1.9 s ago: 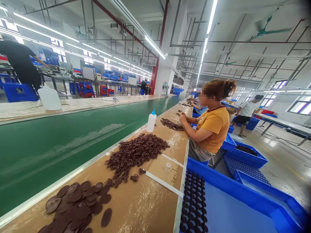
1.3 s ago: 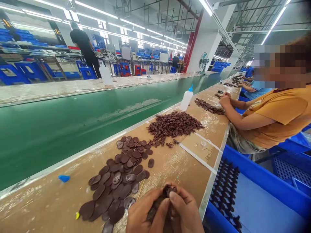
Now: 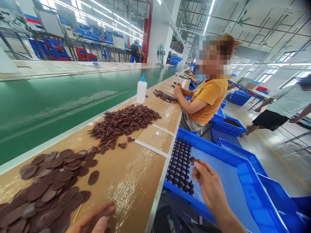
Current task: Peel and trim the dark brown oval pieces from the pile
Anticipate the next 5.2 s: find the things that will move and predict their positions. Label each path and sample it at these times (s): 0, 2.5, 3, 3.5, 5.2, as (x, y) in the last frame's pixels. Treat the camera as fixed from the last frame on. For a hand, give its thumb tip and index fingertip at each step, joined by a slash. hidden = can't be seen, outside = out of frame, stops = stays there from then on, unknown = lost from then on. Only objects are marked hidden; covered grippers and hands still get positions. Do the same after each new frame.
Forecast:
brown figurine on oval base: (194, 161) (196, 180) (195, 180) hidden hidden
right hand: (193, 163)/(191, 163) (197, 176)/(197, 180) (197, 175)/(197, 181) (184, 143)/(183, 141) unknown

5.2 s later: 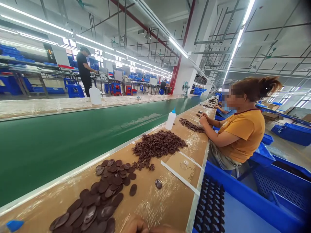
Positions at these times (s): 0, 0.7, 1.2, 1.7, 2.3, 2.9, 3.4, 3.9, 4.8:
small brown plastic figurine: hidden (192, 164) (190, 163) (189, 162) (190, 161) (192, 162) (195, 187) (186, 194) (163, 225)
dark brown oval base: hidden hidden hidden hidden outside (142, 222) hidden hidden (145, 225)

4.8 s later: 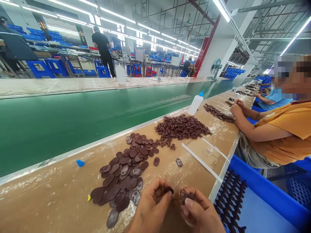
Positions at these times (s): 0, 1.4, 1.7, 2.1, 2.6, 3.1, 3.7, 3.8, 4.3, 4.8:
small brown plastic figurine: (187, 195) (168, 188) (171, 187) (172, 193) (172, 194) (172, 194) (172, 190) (173, 193) (174, 191) (175, 190)
dark brown oval base: (168, 190) (161, 195) (165, 194) (165, 200) (164, 202) (165, 202) (163, 199) (164, 202) (164, 199) (165, 198)
left hand: (174, 191)/(171, 190) (163, 193)/(168, 191) (165, 198)/(168, 189) (168, 206)/(171, 194) (167, 202)/(169, 205) (166, 202)/(168, 207) (167, 200)/(171, 201) (167, 200)/(171, 201) (168, 199)/(172, 193) (169, 198)/(172, 189)
right hand: (185, 196)/(182, 196) (171, 194)/(167, 192) (173, 192)/(169, 185) (174, 196)/(171, 187) (174, 196)/(170, 192) (174, 197)/(171, 197) (174, 197)/(171, 201) (174, 197)/(171, 201) (176, 197)/(173, 198) (177, 195)/(174, 189)

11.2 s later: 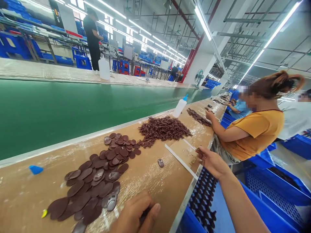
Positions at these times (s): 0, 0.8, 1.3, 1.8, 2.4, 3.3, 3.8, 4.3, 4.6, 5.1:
small brown plastic figurine: (198, 151) (193, 150) (193, 149) (193, 149) (193, 148) (200, 153) (210, 169) (191, 173) (168, 186) (148, 188)
right hand: (200, 147)/(200, 149) (192, 147)/(193, 148) (192, 147)/(192, 148) (192, 147)/(193, 148) (192, 148)/(193, 148) (204, 151)/(201, 151) (215, 176)/(209, 176) (195, 173)/(189, 176) (171, 184)/(166, 191) (146, 188)/(145, 189)

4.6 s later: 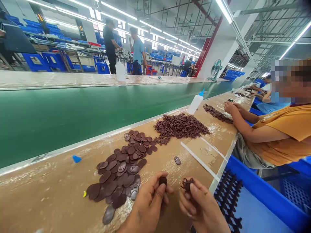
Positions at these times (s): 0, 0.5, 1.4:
small brown plastic figurine: (188, 184) (168, 184) (165, 182)
left hand: (168, 181)/(170, 176) (164, 184)/(165, 184) (162, 189)/(166, 186)
right hand: (191, 183)/(186, 190) (166, 185)/(164, 185) (166, 181)/(164, 190)

